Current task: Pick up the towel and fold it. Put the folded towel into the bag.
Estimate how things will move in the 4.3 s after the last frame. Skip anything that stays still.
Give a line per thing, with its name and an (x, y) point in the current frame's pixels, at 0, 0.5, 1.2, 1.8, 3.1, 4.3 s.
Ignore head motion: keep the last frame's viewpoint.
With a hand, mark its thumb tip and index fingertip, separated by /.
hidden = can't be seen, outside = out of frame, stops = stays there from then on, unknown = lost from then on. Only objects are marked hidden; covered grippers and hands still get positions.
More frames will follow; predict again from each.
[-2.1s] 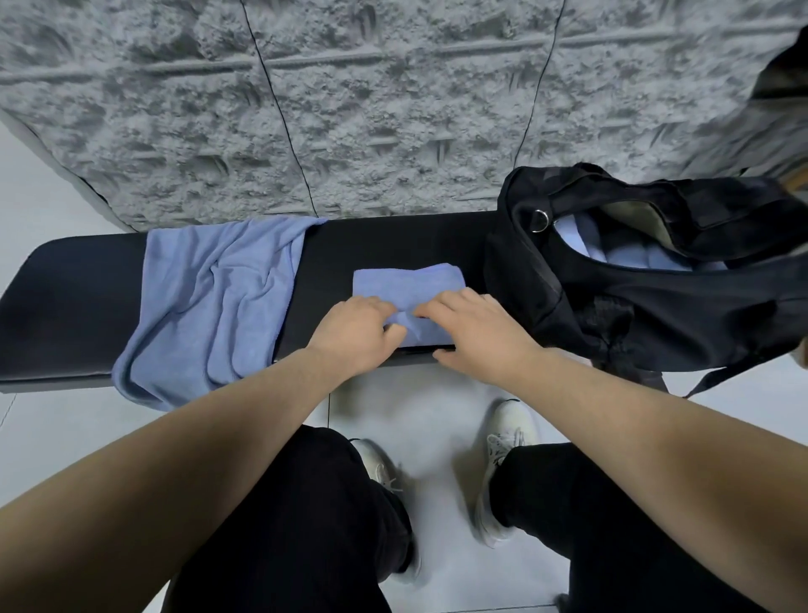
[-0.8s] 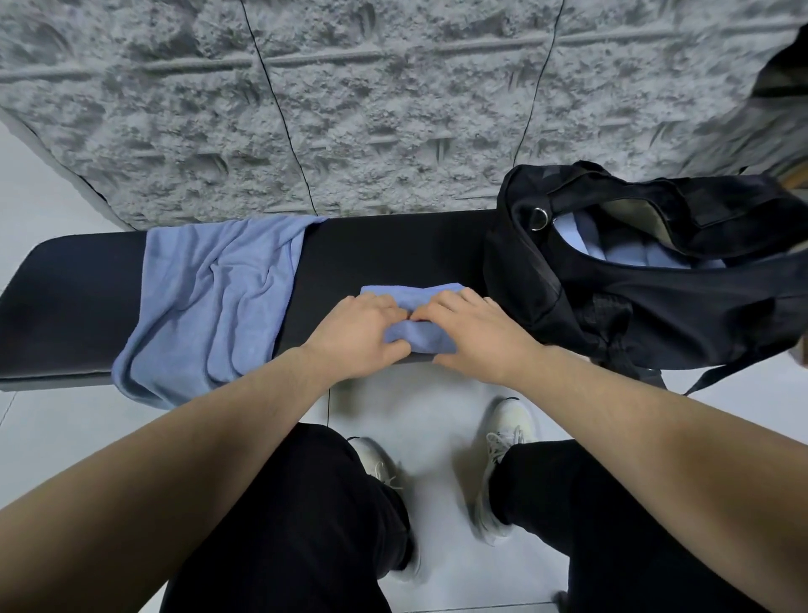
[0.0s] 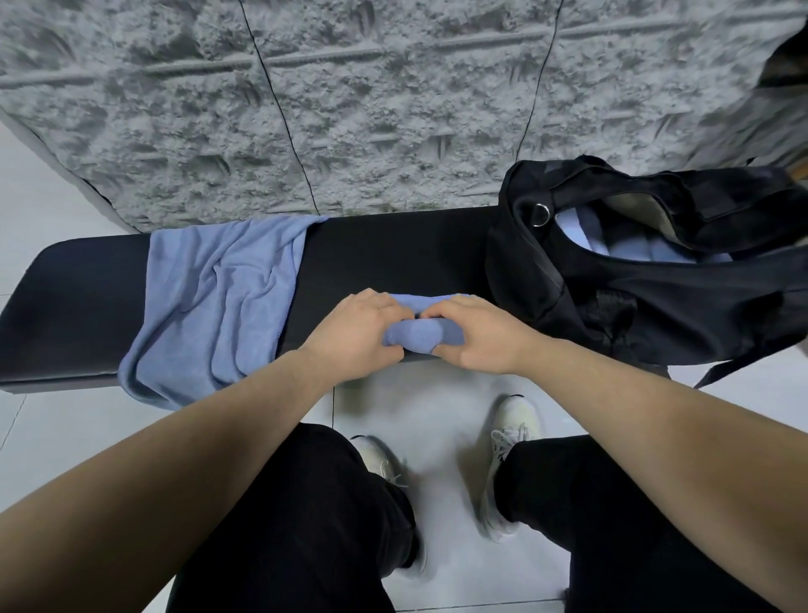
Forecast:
blue towel: (420, 329) (418, 329) (423, 332) (415, 326) (478, 258) (709, 255)
left hand: (394, 338)/(399, 342) (399, 346)/(405, 319) (406, 340)/(409, 331) (397, 353)/(407, 305) (468, 227)/(446, 252) (599, 214)/(616, 154)
right hand: (433, 348)/(420, 323) (443, 340)/(432, 318) (438, 352)/(429, 309) (449, 330)/(430, 308) (467, 292)/(499, 252) (686, 217)/(681, 239)

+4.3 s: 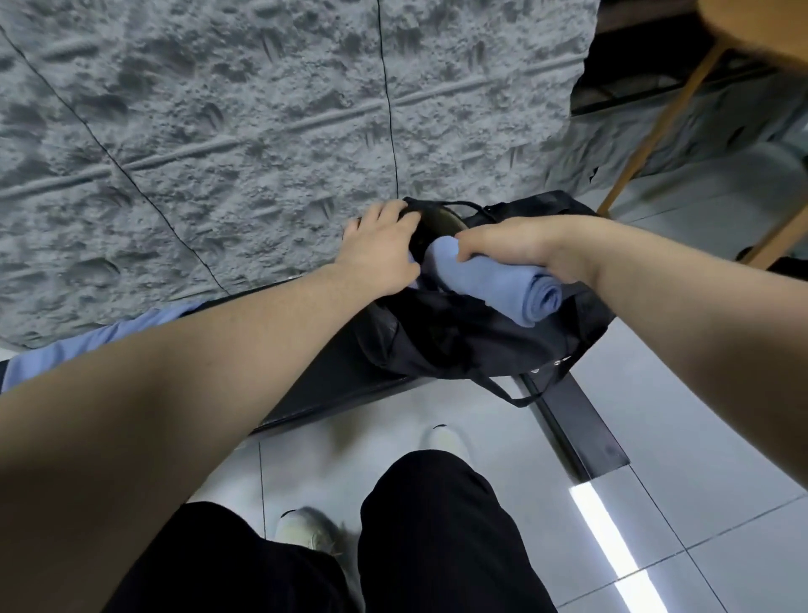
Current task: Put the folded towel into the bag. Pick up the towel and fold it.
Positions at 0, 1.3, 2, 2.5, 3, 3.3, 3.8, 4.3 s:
blue towel: (495, 281) (447, 296) (437, 282) (440, 268) (449, 273) stops
blue towel: (95, 341) (95, 341) (95, 341) (95, 341) (95, 341) (95, 341) (101, 404) (167, 417)
left hand: (412, 261)/(415, 208) (424, 303)/(424, 248) (405, 288)/(416, 263) (398, 295)/(407, 277) (292, 359)/(303, 338) (204, 416)/(213, 383) (136, 432)/(114, 409) (121, 382)/(124, 383)
right hand: (459, 256)/(473, 271) (426, 256)/(441, 237) (445, 276)/(432, 257) (443, 266)/(448, 245) (286, 317)/(281, 332) (200, 360)/(196, 374) (161, 406)/(165, 407) (130, 408)/(155, 402)

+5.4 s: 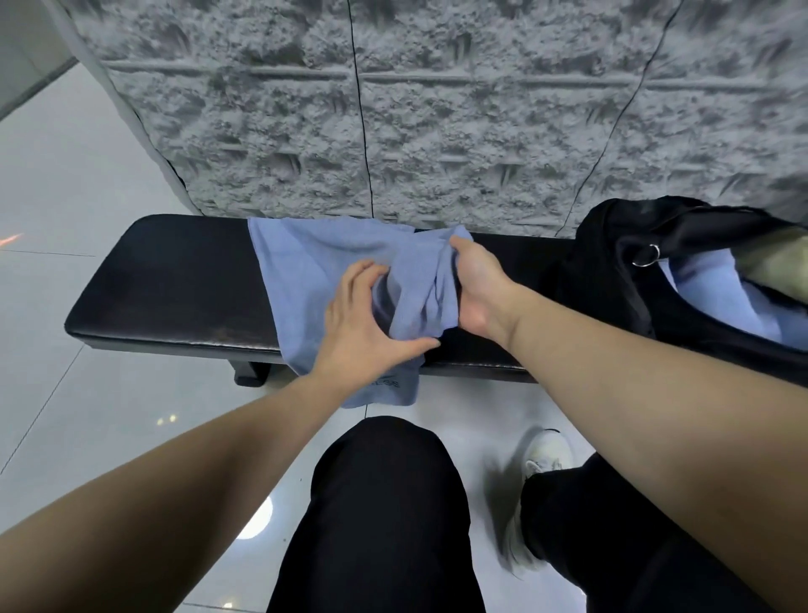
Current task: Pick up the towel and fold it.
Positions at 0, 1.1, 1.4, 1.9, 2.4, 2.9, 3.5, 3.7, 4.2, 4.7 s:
blue towel: (417, 284) (478, 260) (464, 267) (471, 147) (511, 138) (525, 231) (523, 252) (529, 236) (549, 232) (515, 284)
left hand: (433, 336)/(389, 270) (390, 270)/(404, 272) (409, 255)/(423, 247) (424, 100)/(445, 105) (413, 76)/(436, 64) (428, 194)/(440, 151) (422, 214)/(413, 231) (446, 215)/(429, 224) (463, 208)/(499, 192) (393, 264)/(451, 248)
right hand: (445, 240)/(417, 255) (599, 242)/(579, 196) (526, 252)/(506, 238) (576, 101)/(568, 77) (659, 95)/(632, 52) (647, 190)/(643, 211) (656, 282)/(664, 293) (670, 274)/(663, 291) (717, 266)/(680, 198) (693, 337)/(708, 330)

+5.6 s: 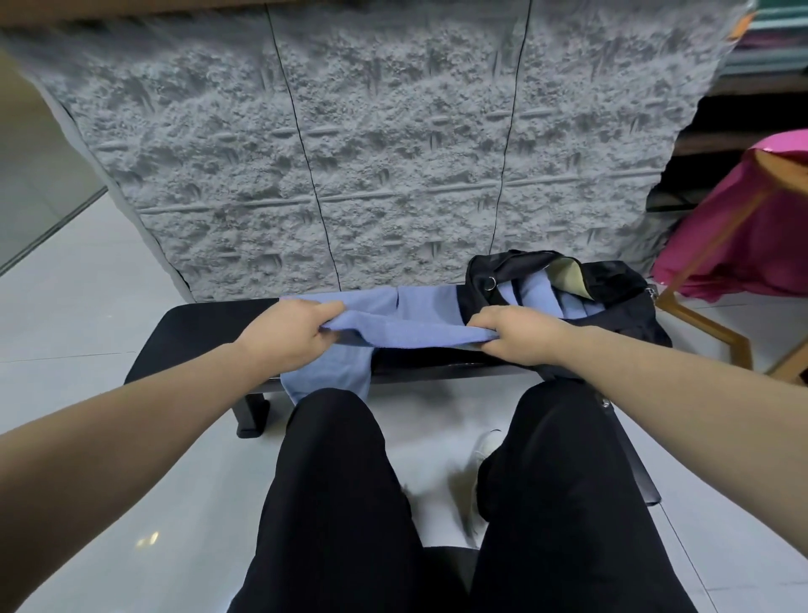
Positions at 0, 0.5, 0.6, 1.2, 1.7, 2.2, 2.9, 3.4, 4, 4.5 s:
blue towel: (410, 321) (403, 347) (400, 345) (405, 331) (398, 311) (405, 339) (406, 336) (404, 339) stops
left hand: (331, 319)/(323, 329) (344, 319)/(311, 350) (346, 323)/(320, 353) (345, 288)/(333, 311) (350, 261)/(343, 271) (365, 281)/(365, 288) (377, 276)/(381, 265) (374, 308)/(377, 290) (377, 302)/(373, 300) (375, 301)/(370, 307)
right hand: (483, 342)/(486, 341) (470, 370)/(482, 360) (462, 366)/(477, 354) (469, 295)/(470, 300) (456, 266)/(451, 274) (440, 278)/(433, 281) (434, 278)/(430, 278) (431, 309)/(425, 302) stops

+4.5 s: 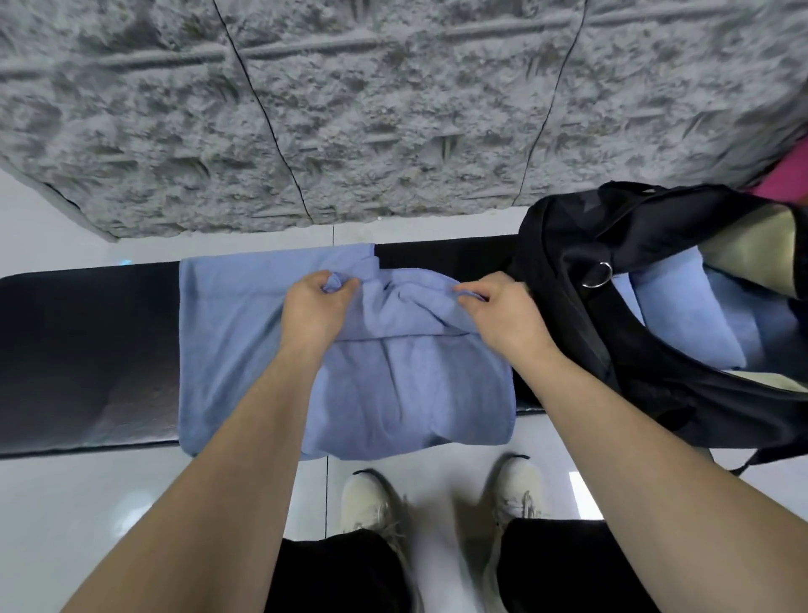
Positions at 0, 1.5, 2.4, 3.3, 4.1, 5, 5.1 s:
blue towel: (410, 364) (425, 375) (414, 360) (386, 384) (356, 473) (343, 269) (368, 354)
left hand: (351, 280)/(340, 296) (447, 327)/(459, 316) (353, 238)/(369, 230) (234, 267)/(261, 249) (22, 341)/(48, 298) (99, 260)/(105, 259) (161, 366)/(171, 365)
right hand: (465, 292)/(451, 291) (458, 304)/(473, 295) (461, 300)/(478, 286) (506, 301)/(565, 303) (649, 248)/(630, 244) (623, 145)/(631, 176) (585, 280)/(590, 301)

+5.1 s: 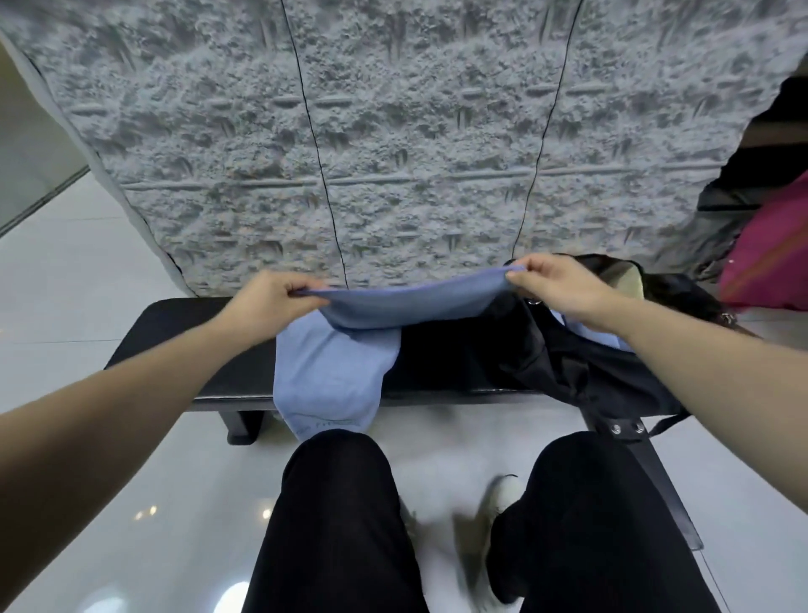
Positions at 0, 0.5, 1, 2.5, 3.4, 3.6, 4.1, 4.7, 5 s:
blue towel: (410, 303) (420, 367) (419, 365) (406, 364) stops
left hand: (321, 303)/(332, 298) (345, 404)/(340, 407) (350, 350)/(354, 353) (357, 346)/(372, 355) (340, 324)/(333, 317) (346, 322)/(332, 327) (350, 327)/(342, 333) (337, 302)/(339, 323) (349, 311)/(342, 320)
right hand: (504, 276)/(508, 287) (518, 371)/(521, 380) (494, 342)/(492, 349) (386, 349)/(372, 330) (394, 328)/(379, 327) (396, 328)/(381, 326) (394, 328)/(379, 328) (389, 326)/(370, 323) (387, 335)/(365, 323)

